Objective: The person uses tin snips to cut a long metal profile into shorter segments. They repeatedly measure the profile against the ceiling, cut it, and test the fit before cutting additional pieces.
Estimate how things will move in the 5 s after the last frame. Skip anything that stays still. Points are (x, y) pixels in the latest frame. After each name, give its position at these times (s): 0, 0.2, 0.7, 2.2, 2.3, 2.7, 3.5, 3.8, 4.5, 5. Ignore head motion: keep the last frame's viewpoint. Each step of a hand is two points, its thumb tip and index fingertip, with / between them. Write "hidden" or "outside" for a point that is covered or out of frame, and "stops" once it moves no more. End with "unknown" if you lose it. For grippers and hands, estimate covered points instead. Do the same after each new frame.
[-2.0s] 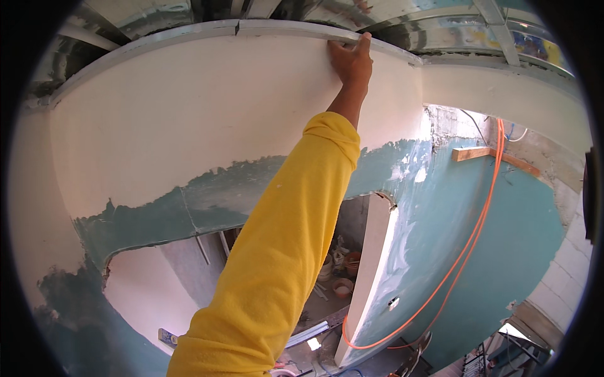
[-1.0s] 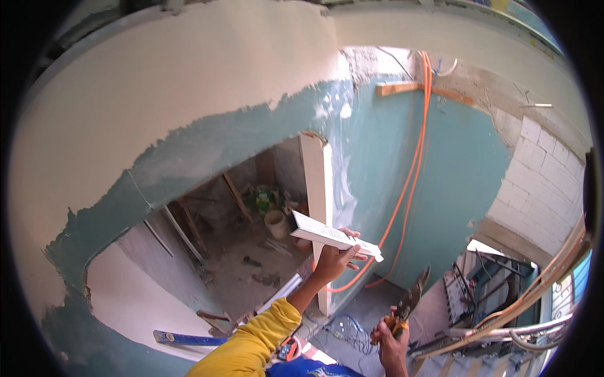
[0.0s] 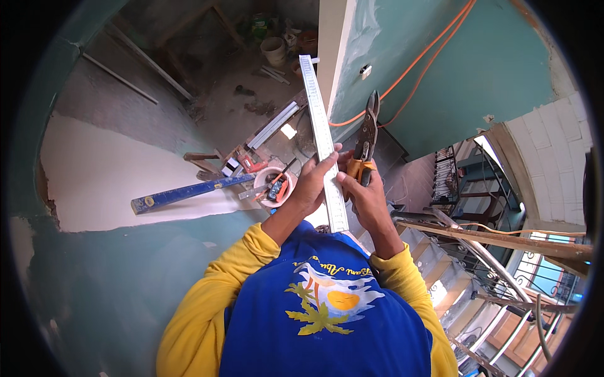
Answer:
silver metal profile: (324, 141) (287, 122) (256, 96) (259, 95) (259, 96) (259, 94) (253, 87) (251, 85) (256, 88) (257, 90)
orange-handled tin snips: (364, 151) (377, 163) (342, 206) (337, 213) (337, 213) (337, 209) (337, 209) (336, 209) (337, 206) (339, 205)
left hand: (330, 151)/(339, 146) (293, 126)/(302, 119) (229, 94)/(264, 79) (231, 93)/(271, 80) (230, 93)/(271, 80) (231, 90)/(272, 77) (240, 86)/(261, 76) (240, 83)/(258, 73) (251, 86)/(263, 75) (250, 86)/(262, 77)
right hand: (339, 178)/(349, 155) (353, 191)/(363, 166) (342, 247)/(342, 219) (334, 249)/(338, 234) (334, 248)/(338, 234) (332, 244)/(335, 226) (336, 246)/(337, 219) (336, 246)/(336, 223) stops

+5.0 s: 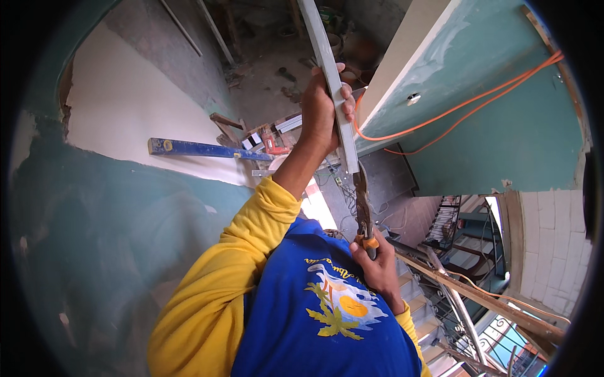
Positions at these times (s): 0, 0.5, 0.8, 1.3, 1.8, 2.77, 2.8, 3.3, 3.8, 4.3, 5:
silver metal profile: (332, 77) (325, 77) (323, 77) (329, 79) (332, 79) (327, 80) (327, 80) (324, 78) (314, 75) (321, 76) (322, 78)
left hand: (328, 71)/(342, 67) (322, 73)/(336, 69) (319, 75)/(333, 71) (324, 74)/(339, 70) (327, 73)/(341, 70) (323, 76)/(338, 73) (323, 76)/(338, 73) (312, 71)/(329, 70) (294, 65)/(322, 60) (301, 64)/(328, 60) (304, 66)/(330, 64)
right hand: (350, 249)/(354, 232) (351, 247)/(355, 229) (354, 244)/(360, 238) (353, 249)/(355, 243) (351, 251)/(357, 234) (354, 250)/(355, 235) (354, 249)/(355, 235) (352, 246)/(356, 229) (353, 249)/(356, 224) stops

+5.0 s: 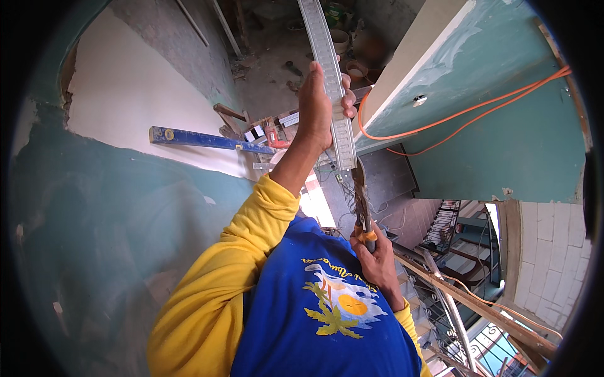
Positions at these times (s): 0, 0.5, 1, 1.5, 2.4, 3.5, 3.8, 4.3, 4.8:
silver metal profile: (330, 74) (332, 74) (327, 72) (324, 73) (331, 74) (338, 74) (325, 69) (336, 75) (340, 83)
orange-handled tin snips: (363, 208) (362, 209) (362, 209) (358, 209) (359, 207) (361, 209) (374, 214) (382, 199) (379, 199)
left hand: (312, 61)/(339, 60) (313, 62)/(339, 62) (307, 61)/(332, 61) (318, 65)/(333, 59) (322, 65)/(339, 63) (331, 67)/(347, 62) (321, 61)/(335, 58) (329, 70)/(341, 80) (335, 73)/(344, 85)
right hand: (355, 243)/(358, 220) (354, 242)/(356, 222) (350, 242)/(357, 219) (348, 245)/(353, 222) (349, 242)/(355, 216) (348, 242)/(358, 217) (367, 242)/(385, 210) (386, 227)/(402, 198) (384, 226)/(400, 198)

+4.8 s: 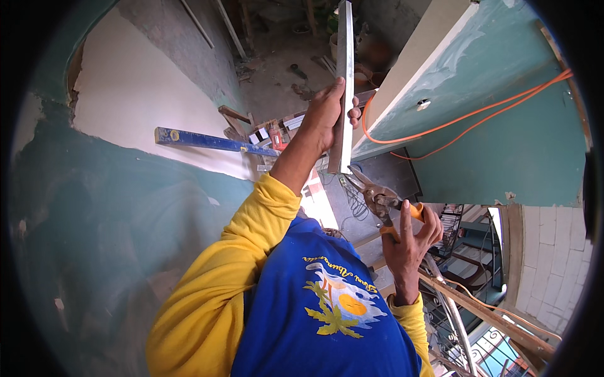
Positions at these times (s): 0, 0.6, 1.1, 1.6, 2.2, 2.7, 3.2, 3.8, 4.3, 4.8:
silver metal profile: (345, 87) (325, 84) (328, 88) (336, 91) (377, 102) (372, 110) (335, 83) (353, 78) (352, 78) (337, 72)
orange-handled tin snips: (383, 203) (382, 200) (380, 199) (379, 199) (377, 208) (371, 220) (390, 205) (390, 202) stops
left hand: (341, 77)/(350, 89) (322, 77)/(331, 89) (324, 82)/(332, 93) (333, 84)/(341, 96) (371, 95)/(379, 107) (369, 109)/(375, 121) (348, 94)/(342, 80) (370, 85)/(353, 67) (371, 84)/(349, 63) (357, 84)/(328, 63)
right hand: (388, 229)/(404, 202) (385, 233)/(401, 205) (383, 234)/(400, 205) (384, 231)/(397, 201) (380, 242)/(390, 203) (373, 250)/(377, 210) (390, 242)/(405, 206) (399, 230)/(409, 200) (399, 231)/(412, 201) (395, 232)/(408, 205)

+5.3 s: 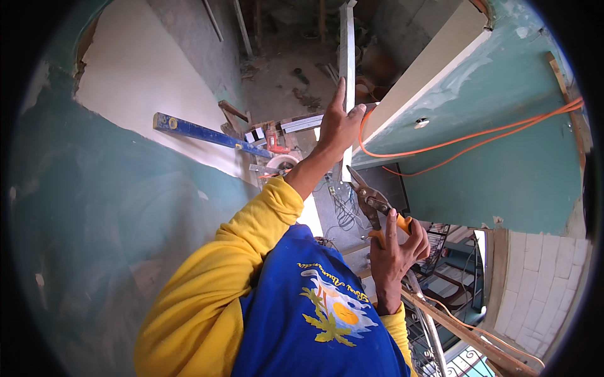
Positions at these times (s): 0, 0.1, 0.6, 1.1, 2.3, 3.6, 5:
silver metal profile: (348, 88) (350, 88) (363, 86) (345, 92) (349, 96) (339, 76) (330, 83)
orange-handled tin snips: (375, 205) (373, 204) (370, 212) (375, 219) (361, 223) stops
left hand: (361, 106)/(341, 79) (363, 108)/(344, 80) (370, 111)/(355, 80) (349, 96)/(349, 93) (346, 88)/(355, 96) (320, 68)/(348, 59) (316, 90)/(337, 110)
right hand: (381, 239)/(392, 211) (379, 239)/(390, 210) (366, 246)/(382, 210) (364, 252)/(382, 217) (351, 257)/(367, 224) (357, 263)/(359, 238) (364, 259)/(363, 247)

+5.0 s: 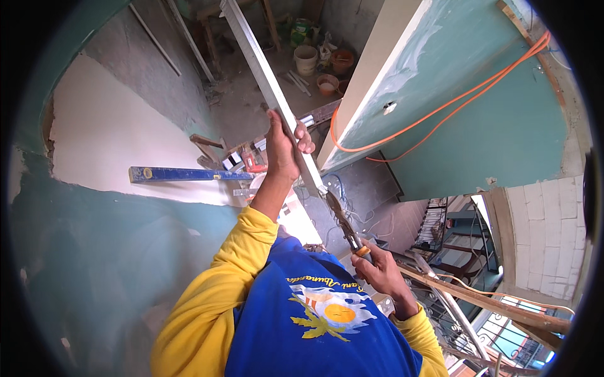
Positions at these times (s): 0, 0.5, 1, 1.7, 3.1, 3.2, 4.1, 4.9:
silver metal profile: (277, 100) (292, 127) (287, 105) (278, 111) (282, 124) (286, 127) (279, 128) (287, 130)
orange-handled tin snips: (345, 226) (345, 226) (352, 229) (342, 230) (364, 217) (395, 257) (396, 257) (361, 232)
left hand: (265, 111)/(290, 125) (277, 123)/(298, 130) (269, 103)/(296, 112) (264, 110)/(287, 116) (274, 124)/(288, 132) (275, 121)/(290, 130) (282, 123)/(285, 131) (288, 121)/(290, 130)
right hand: (355, 260)/(352, 248) (344, 260)/(346, 238) (355, 264)/(354, 239) (345, 263)/(347, 236) (351, 246)/(365, 222) (356, 246)/(371, 226) (354, 237)/(369, 220) (345, 236)/(357, 215)

